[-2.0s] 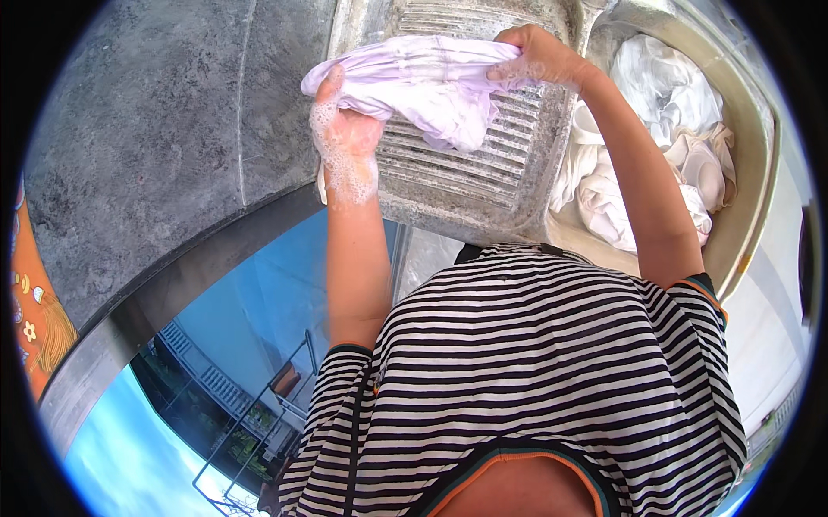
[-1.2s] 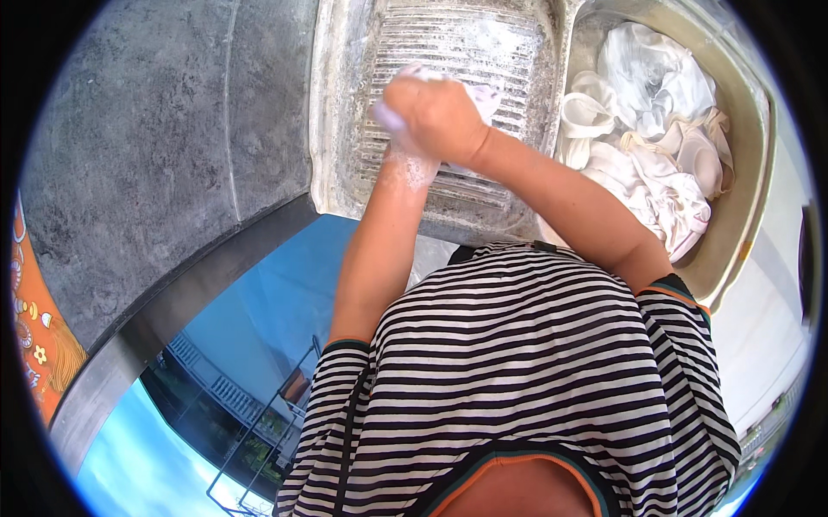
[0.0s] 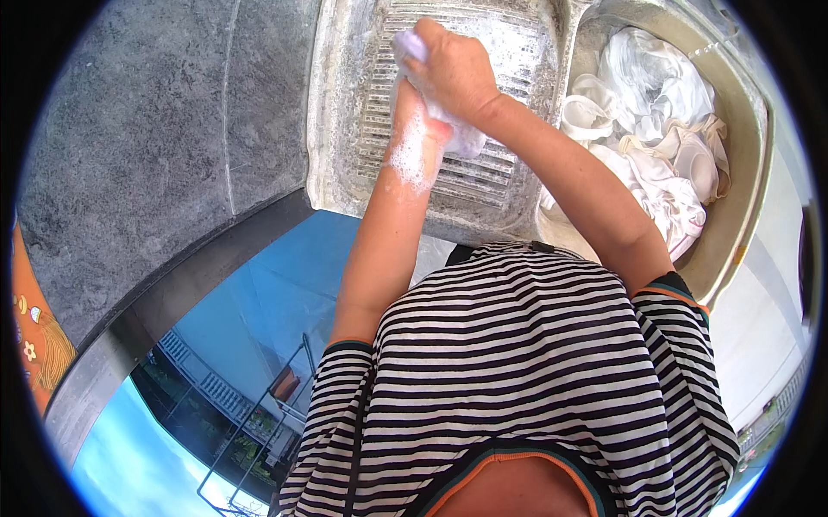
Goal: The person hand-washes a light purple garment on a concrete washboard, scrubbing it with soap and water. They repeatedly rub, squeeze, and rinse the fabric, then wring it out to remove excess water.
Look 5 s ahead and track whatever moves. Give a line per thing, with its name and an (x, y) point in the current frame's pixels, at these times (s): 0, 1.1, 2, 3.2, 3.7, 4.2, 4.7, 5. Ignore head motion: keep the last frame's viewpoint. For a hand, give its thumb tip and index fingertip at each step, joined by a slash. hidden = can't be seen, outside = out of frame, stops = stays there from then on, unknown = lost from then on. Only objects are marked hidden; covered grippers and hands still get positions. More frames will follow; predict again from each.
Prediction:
light purple garment: (450, 124) (313, 24) (445, 87) (450, 150) (459, 149) (469, 137) (475, 141) (488, 136)
left hand: (413, 58)/(440, 56) (270, 84)/(243, 12) (468, 131)/(445, 100) (478, 112)/(484, 89) (494, 129)/(472, 78) (491, 123)/(466, 77) (491, 113)/(479, 79) (497, 160)/(475, 86)
right hand: (395, 60)/(417, 55) (267, 9)/outside (472, 36)/(484, 12) (448, 123)/(457, 118) (445, 137)/(469, 124) (452, 103)/(481, 93) (466, 88)/(456, 69) outside

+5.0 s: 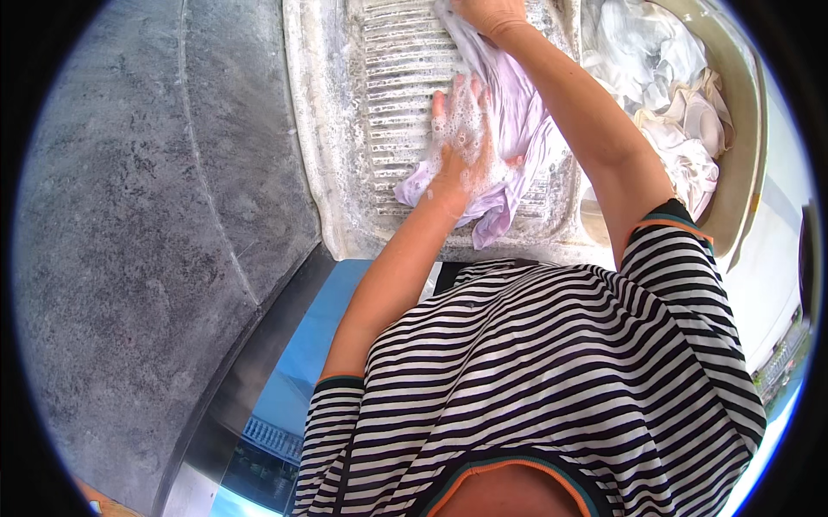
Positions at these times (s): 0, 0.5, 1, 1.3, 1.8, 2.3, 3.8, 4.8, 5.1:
light purple garment: (505, 140) (506, 139) (504, 134) (481, 161) (481, 160) (492, 160) (468, 128) (476, 102) (479, 101)
left hand: (518, 162)/(480, 87) (522, 157)/(485, 87) (529, 153)/(489, 80) (515, 130)/(491, 83) (520, 134)/(496, 82) (524, 134)/(497, 80) (423, 155)/(416, 141) (472, 142)/(471, 135) (469, 142)/(469, 138)
right hand: outside (469, 3)/(473, 1) (466, 1)/outside (477, 171)/(486, 150) (476, 155)/(490, 143) (476, 124)/(492, 115) (447, 28)/(456, 21) outside (502, 36)/(523, 32)

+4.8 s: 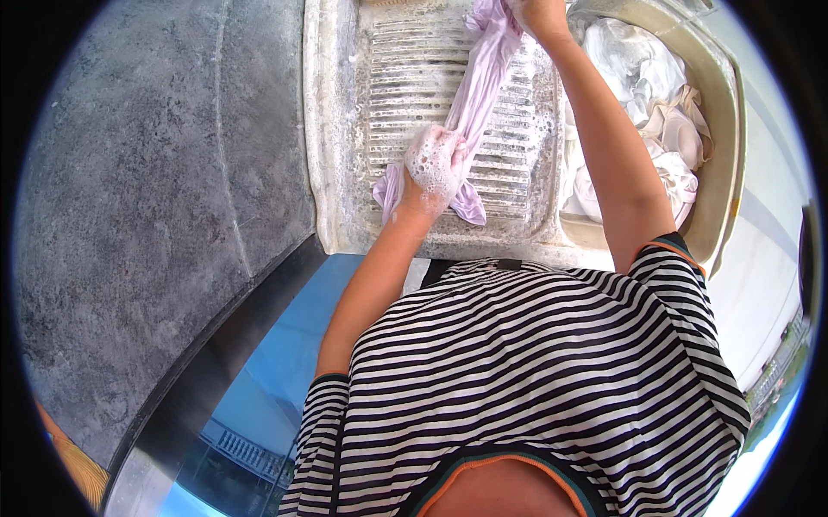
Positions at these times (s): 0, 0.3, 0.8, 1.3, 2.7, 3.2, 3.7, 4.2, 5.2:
light purple garment: (468, 114) (471, 114) (472, 115) (486, 112) (496, 133) (493, 133) (488, 145) (484, 159) (490, 163)
left hand: (462, 149)/(462, 141) (460, 148)/(460, 144) (474, 139)/(457, 113) (514, 136)/(482, 81) (524, 157)/(500, 94) (528, 159)/(503, 92) (531, 160)/(512, 94) (527, 164)/(506, 107) (529, 148)/(508, 101)
right hand: outside (496, 57)/(515, 54) (465, 41)/(479, 24) (478, 14)/(479, 8) (479, 52)/(478, 47) (466, 73)/(472, 67) (494, 85)/(485, 77) (480, 135)/(485, 126) (489, 155)/(496, 142)

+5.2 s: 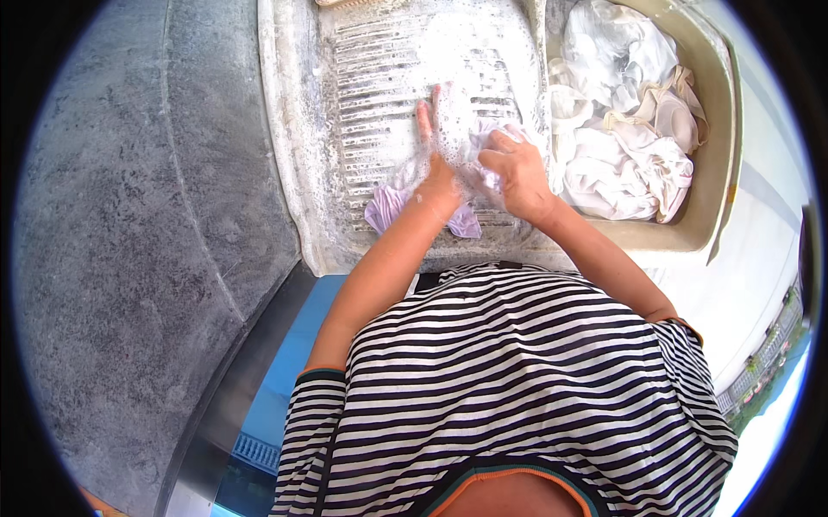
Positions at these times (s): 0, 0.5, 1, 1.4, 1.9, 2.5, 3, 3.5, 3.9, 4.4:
light purple garment: (475, 168) (471, 167) (473, 158) (464, 112) (466, 14) (439, 126) (465, 114) (461, 103) (461, 119) (461, 147)
left hand: (515, 148)/(491, 98) (492, 140)/(475, 94) (502, 134)/(484, 89) (497, 120)/(461, 79) (452, 34)/(473, 10) (464, 139)/(434, 95) (476, 129)/(450, 90) (478, 123)/(448, 84) (477, 121)/(451, 85) (493, 138)/(470, 108)
right hand: (473, 161)/(479, 146) (469, 173)/(469, 158) (470, 150)/(474, 135) (451, 9)/(459, 4) (393, 132)/(431, 117) (421, 69)/(426, 49) (443, 34)/(453, 16) (445, 16)/(446, 11) (439, 44)/(434, 35) (445, 107)/(454, 96)

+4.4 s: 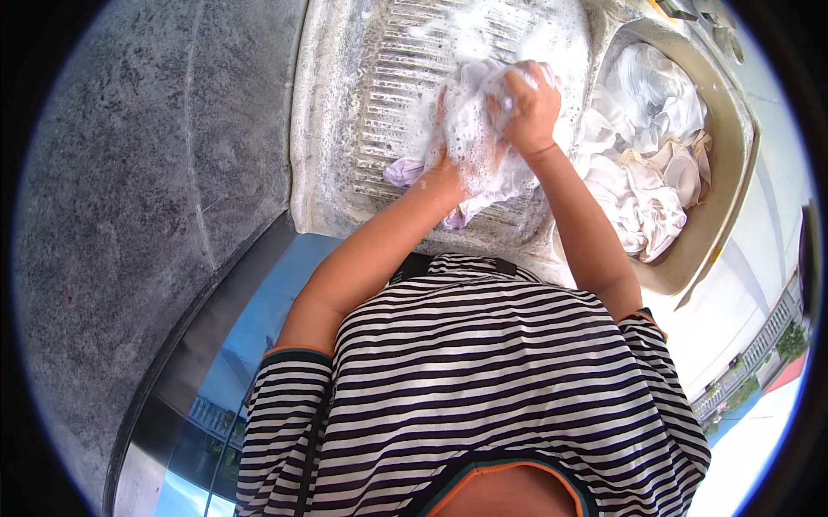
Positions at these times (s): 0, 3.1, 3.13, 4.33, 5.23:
light purple garment: (485, 136) (475, 107) (477, 104) (476, 112) (483, 103)
left hand: (519, 137)/(503, 101) (492, 136)/(472, 83) (493, 135)/(474, 84) (499, 140)/(471, 82) (508, 137)/(493, 81)
right hand: (484, 92)/(497, 85) (483, 14)/(484, 10) (482, 18)/(484, 14) (462, 61)/(485, 49) (485, 13)/(487, 9)

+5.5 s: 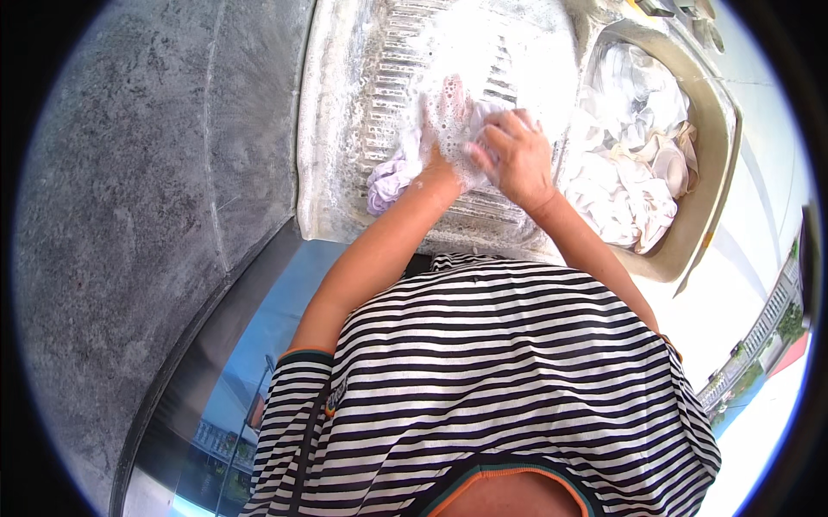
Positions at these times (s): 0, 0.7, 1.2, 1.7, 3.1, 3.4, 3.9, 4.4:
light purple garment: (471, 136) (478, 95) (455, 107) (465, 97) (479, 143) (482, 110) (481, 105) (486, 113)
left hand: (509, 131)/(498, 97) (499, 133)/(474, 84) (432, 105)/(415, 77) (465, 124)/(441, 88) (496, 135)/(476, 89) stops
right hand: (467, 125)/(486, 123) (512, 54)/(524, 48) (479, 32)/(498, 14) (491, 19)/outside (473, 122)/(485, 114) (488, 12)/(489, 11) (476, 22)/(482, 20) (469, 43)/(478, 41)

